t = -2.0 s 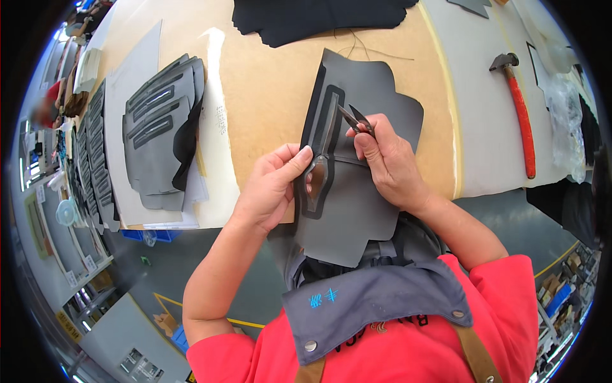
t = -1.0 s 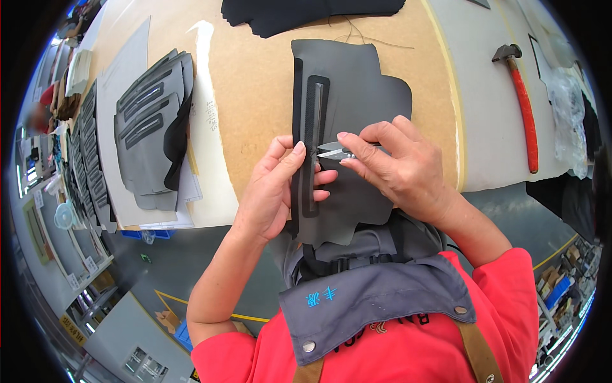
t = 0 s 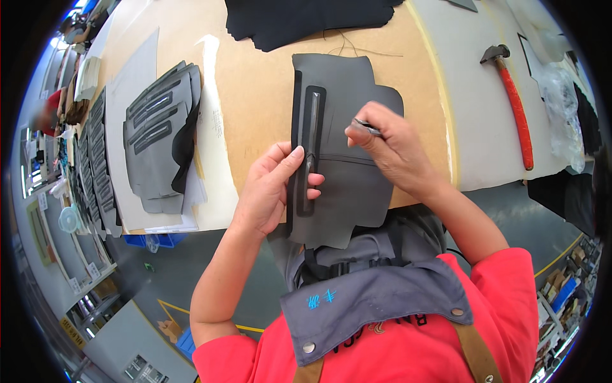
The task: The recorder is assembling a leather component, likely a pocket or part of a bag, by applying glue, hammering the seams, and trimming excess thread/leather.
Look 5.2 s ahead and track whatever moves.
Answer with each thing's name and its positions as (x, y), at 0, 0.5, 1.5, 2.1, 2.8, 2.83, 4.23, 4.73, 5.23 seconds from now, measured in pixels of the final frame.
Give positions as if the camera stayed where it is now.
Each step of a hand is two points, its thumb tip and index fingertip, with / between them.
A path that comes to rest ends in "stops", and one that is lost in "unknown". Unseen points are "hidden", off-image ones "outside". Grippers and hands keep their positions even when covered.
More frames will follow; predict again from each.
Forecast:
gray leather panel with zipper slot: (344, 156) (326, 157) (346, 169) (346, 171) (351, 221) (351, 222) (345, 166) stops
metal thread snips: (366, 127) (393, 161) (469, 87) stops
left hand: (296, 147)/(303, 150) (292, 123)/(295, 124) (280, 166)/(264, 146) (284, 160)/(283, 148) (257, 219)/(276, 157) (252, 223)/(275, 156) (276, 159)/(274, 150) stops
right hand: (344, 132)/(357, 136) (373, 152)/(376, 152) (405, 118)/(407, 113) (405, 123)/(406, 118) (438, 144)/(435, 136) (439, 147)/(435, 139) (393, 127)/(407, 122) (401, 127)/(407, 126) (406, 124)/(413, 128)

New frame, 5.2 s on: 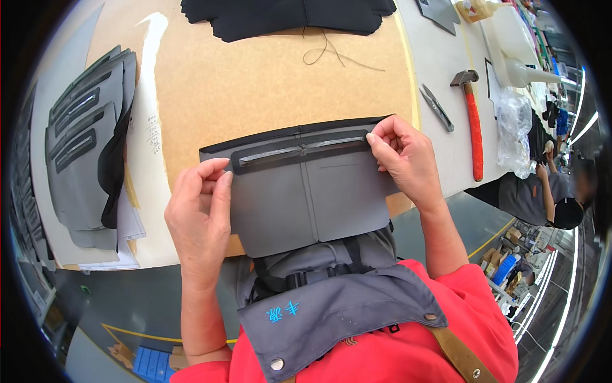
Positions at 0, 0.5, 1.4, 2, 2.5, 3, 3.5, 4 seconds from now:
left hand: (224, 177)/(222, 165) (225, 176)/(223, 164) (226, 179)/(223, 168) (222, 177)/(220, 169) (245, 168)/(229, 161) (230, 167)/(229, 171) (226, 172)/(224, 173) (225, 173)/(223, 174)

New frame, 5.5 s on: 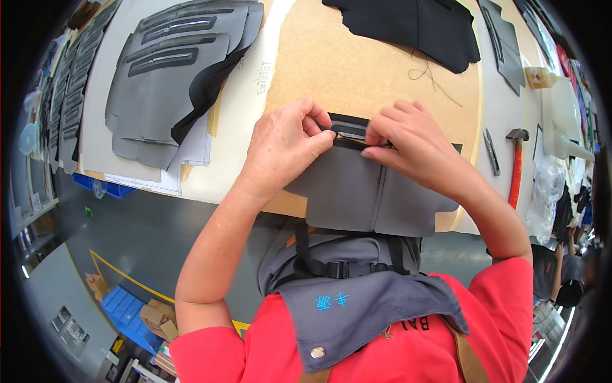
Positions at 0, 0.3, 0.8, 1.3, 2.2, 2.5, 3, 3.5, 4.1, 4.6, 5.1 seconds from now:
gray leather panel with zipper slot: (381, 177) (375, 180) (375, 179) (376, 181) (376, 184) (376, 184) (374, 184) (369, 185) (362, 181) stops
left hand: (328, 135)/(318, 128) (330, 131)/(320, 123) (312, 155)/(332, 139) (310, 158)/(332, 139) (290, 171)/(332, 146) (289, 169)/(331, 144) (286, 165)/(332, 144) (270, 159)/(318, 138) (297, 161)/(327, 135) (316, 172)/(341, 143) (324, 176)/(351, 148)
right hand: (372, 153)/(378, 142) (380, 165)/(386, 152) (362, 154)/(357, 140) (371, 166)/(353, 144) (369, 172)/(354, 147) (368, 173)/(353, 148) (368, 171)/(352, 146) (362, 167)/(349, 143) (366, 164)/(354, 142) (373, 166)/(367, 149) (380, 172)/(366, 152)

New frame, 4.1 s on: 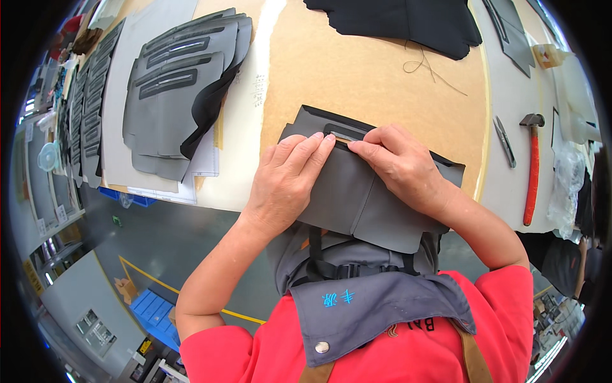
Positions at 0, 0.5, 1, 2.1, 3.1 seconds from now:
left hand: (305, 166)/(330, 138) (323, 175)/(344, 145) (331, 179)/(355, 149) (347, 190)/(371, 158) (353, 196)/(374, 166)
right hand: (372, 164)/(358, 143) (380, 165)/(371, 149) (387, 172)/(371, 152) (400, 180)/(387, 164) (403, 186)/(390, 167)

